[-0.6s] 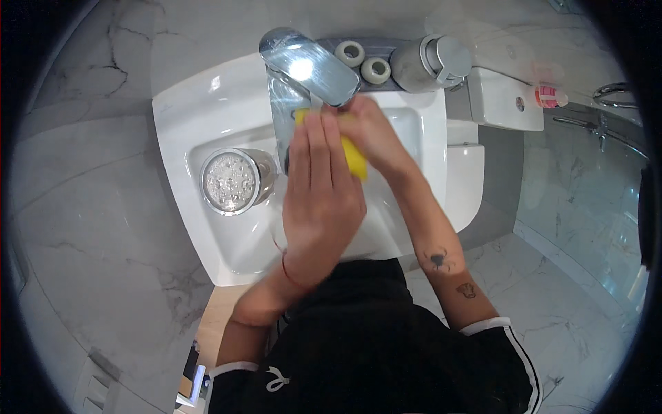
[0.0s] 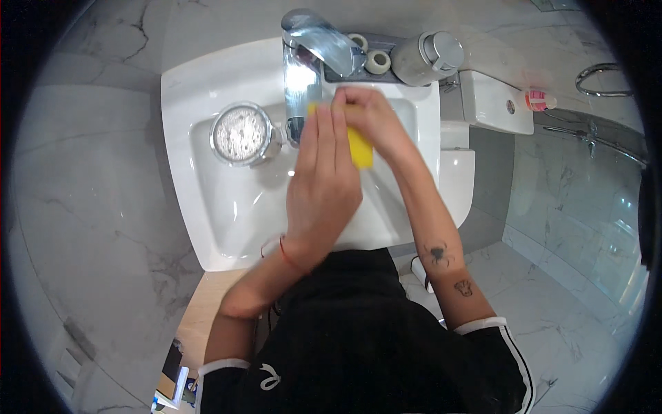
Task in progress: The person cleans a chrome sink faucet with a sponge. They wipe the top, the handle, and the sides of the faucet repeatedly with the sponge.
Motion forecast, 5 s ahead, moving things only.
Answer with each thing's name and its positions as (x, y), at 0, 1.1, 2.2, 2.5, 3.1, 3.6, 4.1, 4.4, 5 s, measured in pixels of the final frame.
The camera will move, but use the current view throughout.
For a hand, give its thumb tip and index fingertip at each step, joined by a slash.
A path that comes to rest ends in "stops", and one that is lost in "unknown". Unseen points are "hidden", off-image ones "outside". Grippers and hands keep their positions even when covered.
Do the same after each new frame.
yellow and green sponge: (342, 135) (409, 102) (406, 100) (246, 180) (263, 75) (258, 53) (266, 54) (265, 69) (262, 65)
left hand: (337, 157)/(339, 114) (410, 97)/(406, 91) (403, 90)/(403, 86) (213, 188)/(233, 131) (255, 102)/(266, 65) (243, 76)/(274, 63) (251, 72)/(280, 65) (246, 75)/(281, 71) (243, 76)/(279, 64)
right hand: (327, 115)/(337, 119) (428, 37)/(448, 38) (441, 34)/(436, 38) (471, 112)/(454, 104) (462, 151)/(448, 144) (451, 137)/(436, 133) (456, 131)/(436, 125) (463, 131)/(441, 122) (374, 151)/(359, 125)

